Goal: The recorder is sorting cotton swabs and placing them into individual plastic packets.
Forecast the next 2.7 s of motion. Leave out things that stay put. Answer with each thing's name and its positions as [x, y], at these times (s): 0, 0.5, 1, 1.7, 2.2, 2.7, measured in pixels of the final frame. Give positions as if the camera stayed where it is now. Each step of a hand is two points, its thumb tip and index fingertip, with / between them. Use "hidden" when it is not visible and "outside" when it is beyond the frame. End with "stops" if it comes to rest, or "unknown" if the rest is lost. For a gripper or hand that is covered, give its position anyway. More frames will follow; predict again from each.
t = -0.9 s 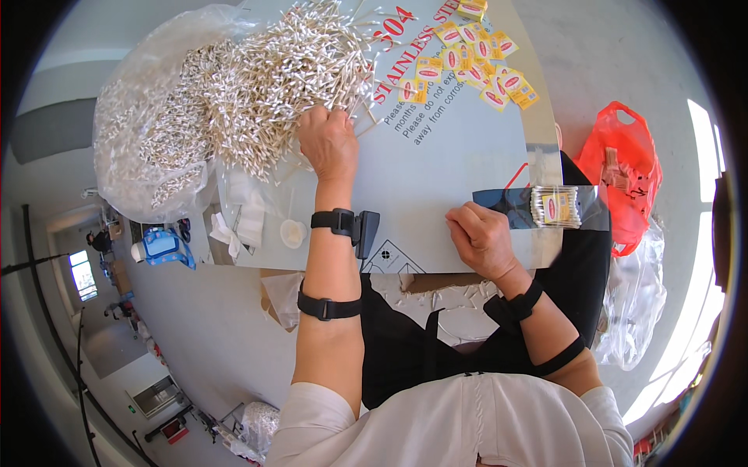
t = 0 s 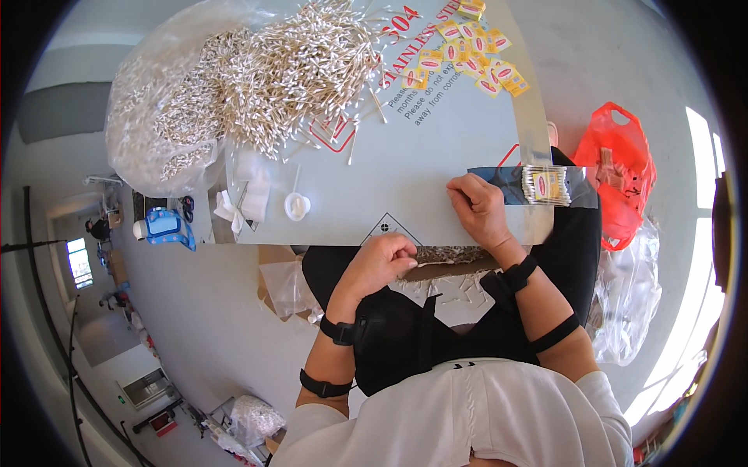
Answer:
single cotton swab: [353, 146] [368, 147] [419, 170] stops
left hand: [412, 261]/[409, 258] [365, 164]/[358, 163] [384, 113]/[364, 104] [380, 139]/[377, 140] [384, 145]/[381, 146] [385, 147]/[379, 144]

